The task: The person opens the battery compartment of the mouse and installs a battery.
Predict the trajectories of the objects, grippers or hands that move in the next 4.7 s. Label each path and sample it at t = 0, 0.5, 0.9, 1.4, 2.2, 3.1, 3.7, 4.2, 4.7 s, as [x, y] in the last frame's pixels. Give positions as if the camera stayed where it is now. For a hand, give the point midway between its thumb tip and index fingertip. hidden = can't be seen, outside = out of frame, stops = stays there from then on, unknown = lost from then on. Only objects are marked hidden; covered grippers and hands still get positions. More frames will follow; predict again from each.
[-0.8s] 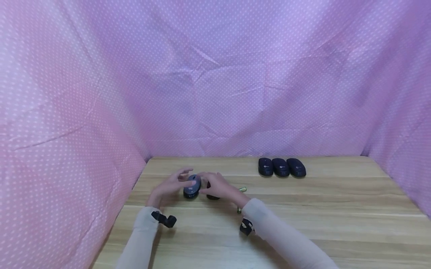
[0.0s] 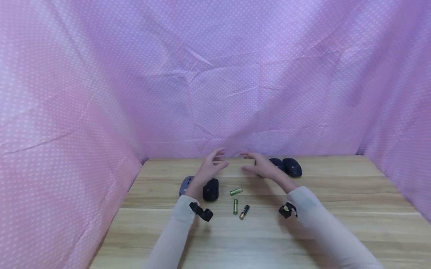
black wireless mouse: [261, 167] [261, 167] [261, 167] [262, 167] [260, 168] [250, 152] [248, 162] [245, 165] [243, 166]
left hand: [226, 156] [248, 161] [253, 166] [257, 169] [255, 170] [250, 153] [246, 156] [244, 158] [242, 159]
right hand: [240, 161] [262, 162] [263, 165] [263, 169] [260, 170] [254, 153] [251, 153] [249, 154] [246, 157]

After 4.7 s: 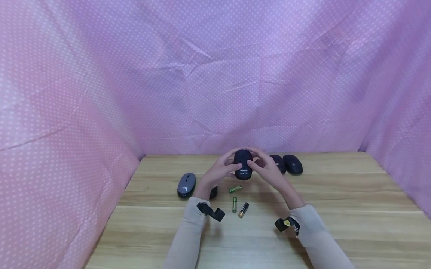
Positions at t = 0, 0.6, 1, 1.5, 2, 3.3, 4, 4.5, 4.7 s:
black wireless mouse: [243, 164] [243, 165] [244, 164] [244, 165] [243, 165] [240, 171] [232, 164] stops
black battery cover: [244, 154] [244, 154] [244, 154] [245, 152] [245, 153] [251, 154] [255, 170] [255, 178] [255, 180]
left hand: [242, 157] [241, 158] [242, 157] [241, 157] [242, 158] [241, 164] [230, 156] stops
right hand: [246, 155] [245, 157] [245, 156] [246, 155] [246, 156] [252, 156] [256, 170] [256, 179] [256, 180]

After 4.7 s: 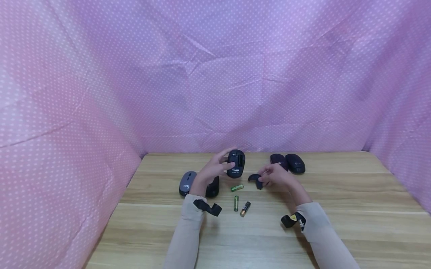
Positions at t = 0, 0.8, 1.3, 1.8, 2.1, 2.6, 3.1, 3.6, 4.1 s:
right hand: [258, 179] [258, 181] [259, 182] [259, 181] [259, 182] [253, 178] [240, 181] [237, 189] [239, 192]

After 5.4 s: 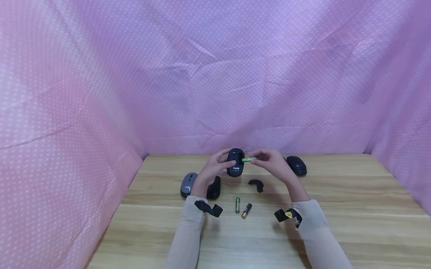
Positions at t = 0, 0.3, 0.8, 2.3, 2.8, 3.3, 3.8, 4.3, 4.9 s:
green AA battery: [249, 159] [249, 159] [246, 159] [245, 158] [246, 159] [247, 160] [246, 161] [242, 158] [239, 157]
right hand: [249, 160] [248, 158] [245, 157] [244, 153] [247, 153] [247, 154] [246, 155] [246, 156] [253, 174]

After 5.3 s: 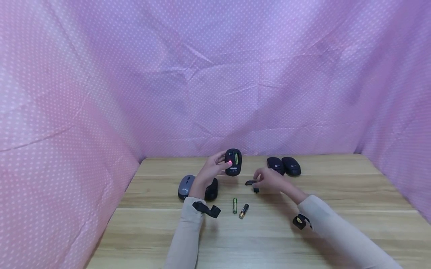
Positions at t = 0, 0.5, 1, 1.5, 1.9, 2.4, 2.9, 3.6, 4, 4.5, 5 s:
black battery cover: [253, 184] [251, 185] [249, 189] [248, 189] [248, 184] [250, 162] [249, 151] [245, 150] [243, 151] stops
right hand: [253, 185] [252, 190] [252, 191] [250, 192] [251, 190] [248, 165] [249, 154] [244, 156] [243, 156] [242, 157] [240, 157]

